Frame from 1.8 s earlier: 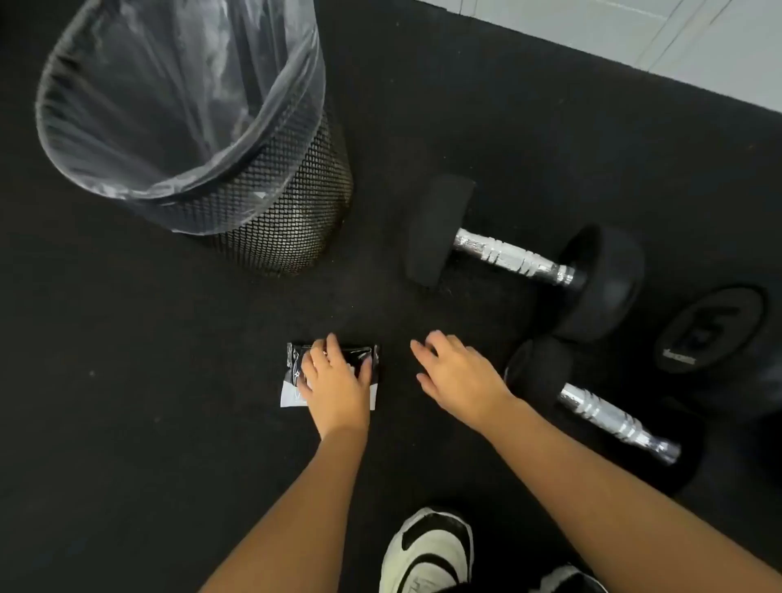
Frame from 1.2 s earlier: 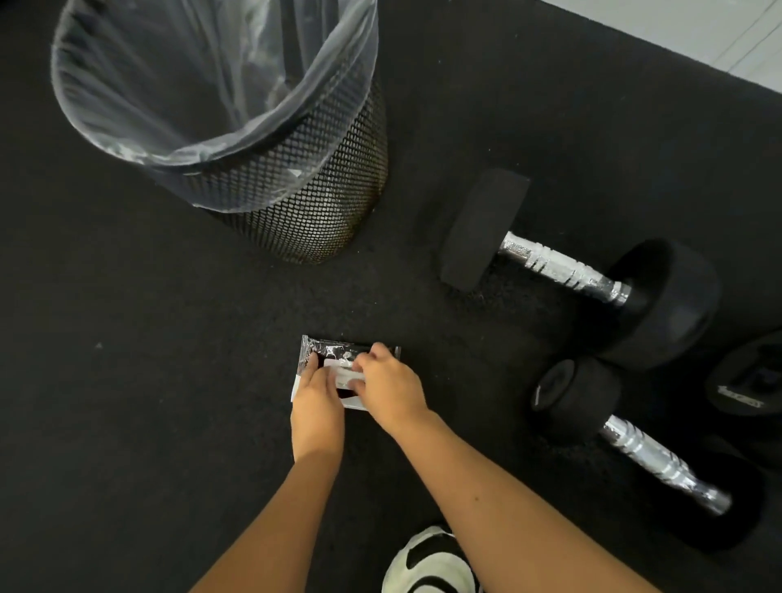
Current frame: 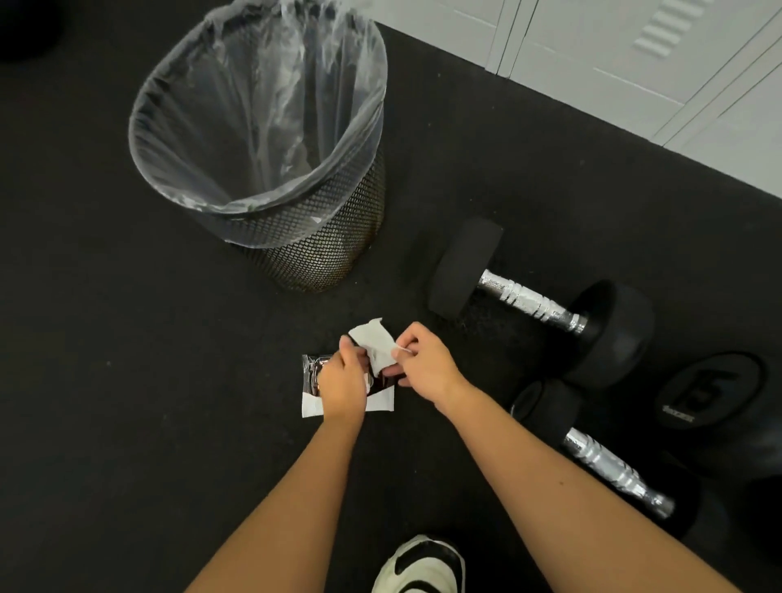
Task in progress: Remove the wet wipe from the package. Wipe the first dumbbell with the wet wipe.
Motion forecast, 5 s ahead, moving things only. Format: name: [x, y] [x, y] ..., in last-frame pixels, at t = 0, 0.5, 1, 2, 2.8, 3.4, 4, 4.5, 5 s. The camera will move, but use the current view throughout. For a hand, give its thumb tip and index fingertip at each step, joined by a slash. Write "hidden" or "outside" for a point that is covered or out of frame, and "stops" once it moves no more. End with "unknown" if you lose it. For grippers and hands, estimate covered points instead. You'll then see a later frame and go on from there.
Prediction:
white wet wipe: [375, 342] [509, 265] [644, 282] [567, 306] [535, 286] [501, 262] [498, 270] [491, 273] [494, 275]
left hand: [346, 337]/[369, 350] [478, 260]/[469, 246] [626, 259]/[643, 206] [548, 297]/[545, 291] [508, 252]/[507, 245] [502, 237]/[490, 219] stops
right hand: [397, 350]/[395, 349] [531, 255]/[515, 253] [672, 269]/[663, 233] [590, 286]/[594, 277] [546, 282]/[543, 281] [509, 269]/[500, 250] [505, 281]/[491, 264] [493, 279]/[489, 266] [510, 296]/[493, 259]

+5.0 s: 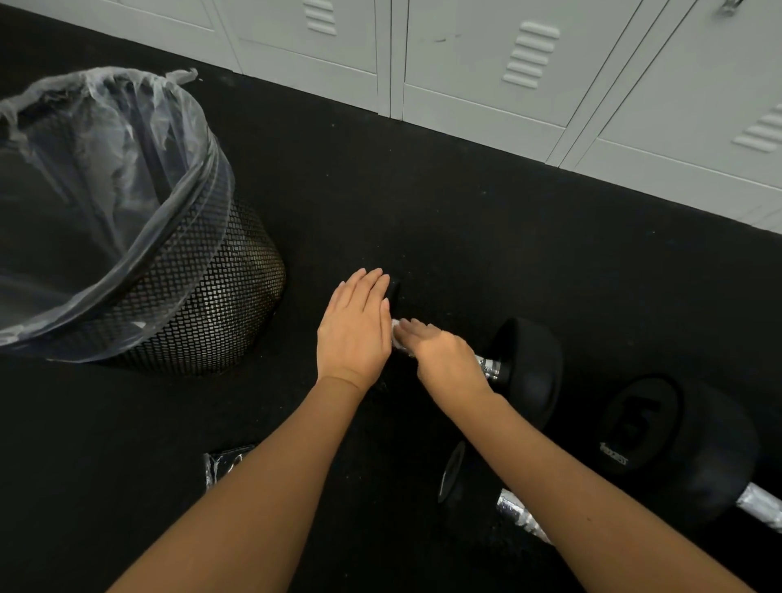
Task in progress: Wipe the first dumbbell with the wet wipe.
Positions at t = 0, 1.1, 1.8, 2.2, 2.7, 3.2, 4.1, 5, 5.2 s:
white wet wipe: [397, 333] [397, 338] [397, 337] [404, 330] [407, 325] [401, 324] [399, 337] [390, 338] [384, 363]
right hand: [417, 353]/[395, 314] [415, 357]/[393, 318] [418, 357]/[393, 317] [424, 348]/[401, 316] [415, 324]/[403, 318] [406, 325]/[393, 314] [416, 357]/[389, 316] [414, 357]/[390, 324] [413, 399]/[391, 365]

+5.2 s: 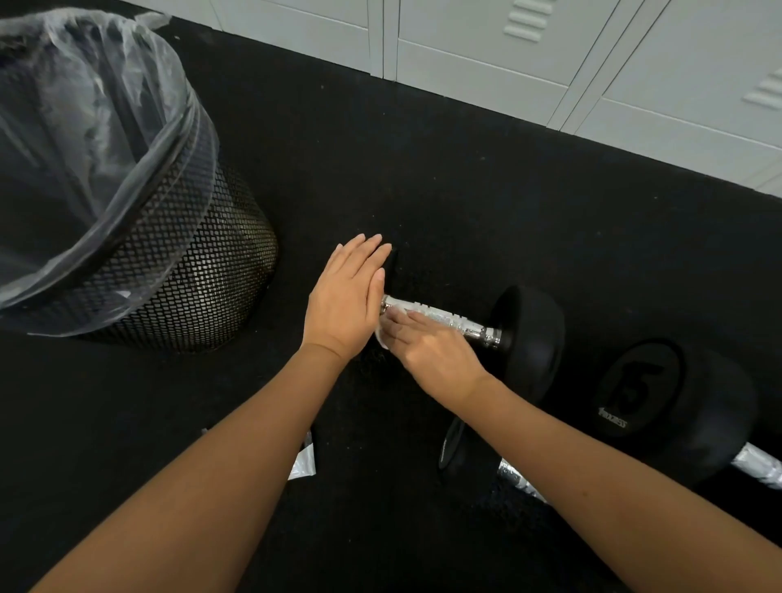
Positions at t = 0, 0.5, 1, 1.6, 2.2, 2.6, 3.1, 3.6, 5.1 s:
white wet wipe: [382, 334] [392, 299] [395, 297] [397, 293] [392, 315] [389, 316] [396, 344] [396, 325] [400, 322]
right hand: [413, 369]/[390, 335] [400, 303]/[387, 279] [412, 291]/[395, 287] [405, 285]/[394, 287] [404, 330]/[379, 295] [404, 318]/[385, 281] [392, 350]/[399, 343] [388, 327]/[390, 319] [390, 328]/[390, 317]

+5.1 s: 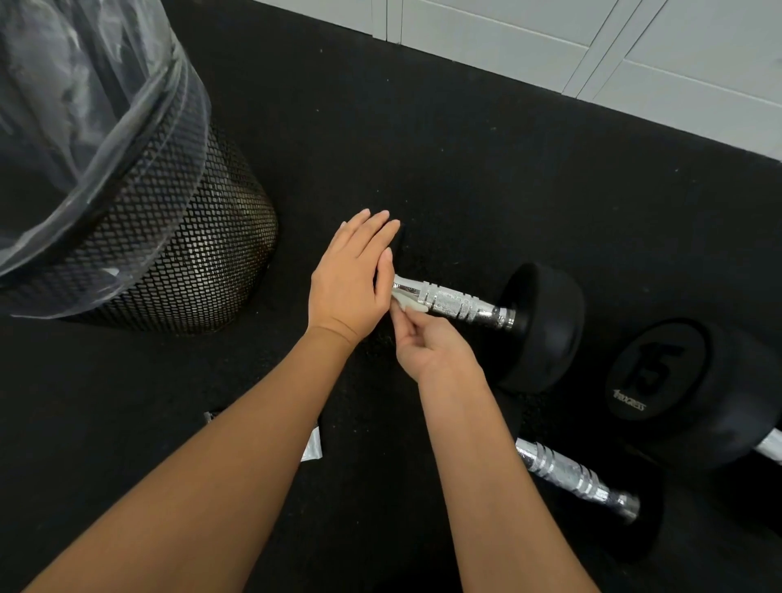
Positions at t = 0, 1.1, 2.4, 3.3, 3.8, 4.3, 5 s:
white wet wipe: [408, 302] [399, 283] [430, 283] [436, 299] [451, 291] [453, 288] [445, 283]
right hand: [398, 308]/[398, 298] [415, 302]/[392, 257] [439, 288]/[425, 278] [458, 313]/[436, 277] [473, 279]/[451, 278] [457, 291]/[448, 279] [444, 275]/[439, 274]

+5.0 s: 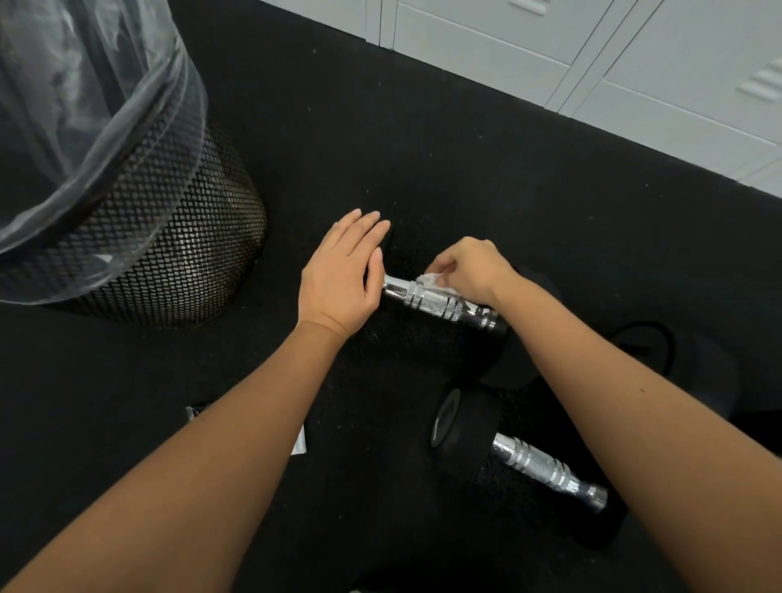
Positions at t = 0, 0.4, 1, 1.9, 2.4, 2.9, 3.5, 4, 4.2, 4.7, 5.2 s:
white wet wipe: [431, 282] [420, 278] [445, 291] [430, 301] [430, 303] [408, 302] [392, 292] [419, 302] [418, 303] [434, 314] [425, 355]
right hand: [431, 275]/[426, 274] [420, 271]/[410, 270] [458, 296]/[442, 290] [445, 315]/[430, 295] [448, 332]/[425, 299] [426, 312]/[403, 282] [406, 305]/[388, 281] [441, 315]/[411, 286] [440, 320]/[413, 288] [460, 330]/[431, 300] [440, 348]/[424, 337]

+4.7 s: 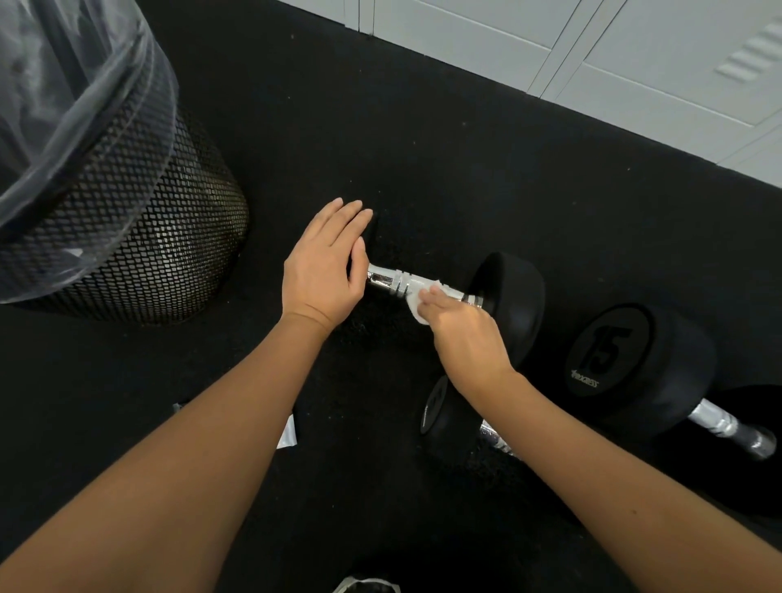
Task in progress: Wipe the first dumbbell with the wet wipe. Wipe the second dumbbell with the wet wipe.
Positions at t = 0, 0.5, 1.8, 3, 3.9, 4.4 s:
white wet wipe: [420, 302] [412, 343] [415, 302] [413, 305] [424, 303] [450, 293]
left hand: [355, 234]/[361, 207] [356, 236]/[362, 208] [355, 233]/[359, 206] [357, 233]/[361, 207] [356, 234]/[362, 207] [425, 243]/[435, 231]
right hand: [446, 317]/[417, 288] [427, 336]/[411, 325] [404, 307]/[406, 293] [407, 306]/[406, 287] [419, 312]/[418, 307] [464, 296]/[452, 275]

